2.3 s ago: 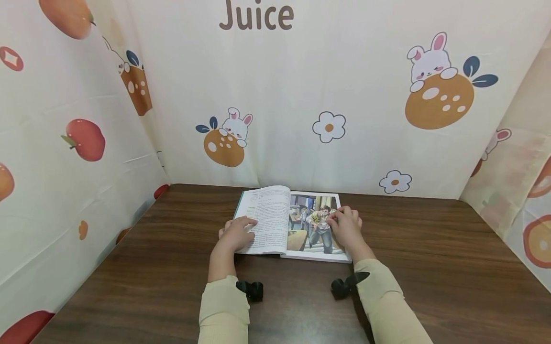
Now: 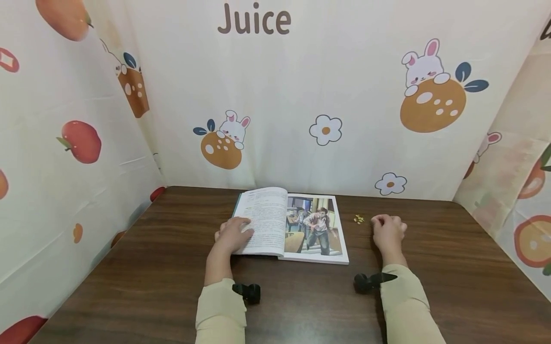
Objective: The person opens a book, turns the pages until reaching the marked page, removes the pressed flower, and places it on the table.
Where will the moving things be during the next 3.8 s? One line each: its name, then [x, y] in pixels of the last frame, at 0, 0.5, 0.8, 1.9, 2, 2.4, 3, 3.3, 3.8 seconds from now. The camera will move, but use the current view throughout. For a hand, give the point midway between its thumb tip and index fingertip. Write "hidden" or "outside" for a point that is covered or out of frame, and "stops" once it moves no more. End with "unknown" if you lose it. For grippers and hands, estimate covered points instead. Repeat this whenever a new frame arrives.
teal-covered illustrated book: [286, 226] [286, 225] [286, 225] [286, 225] [287, 225] [296, 226] [296, 226] [292, 222] [301, 217]
left hand: [250, 226] [236, 215] [235, 212] [239, 214] [242, 213] [245, 214] [242, 214] [245, 206] [253, 182]
right hand: [380, 221] [420, 217] [418, 216] [415, 214] [415, 214] [401, 211] [364, 224] [360, 223] [360, 219]

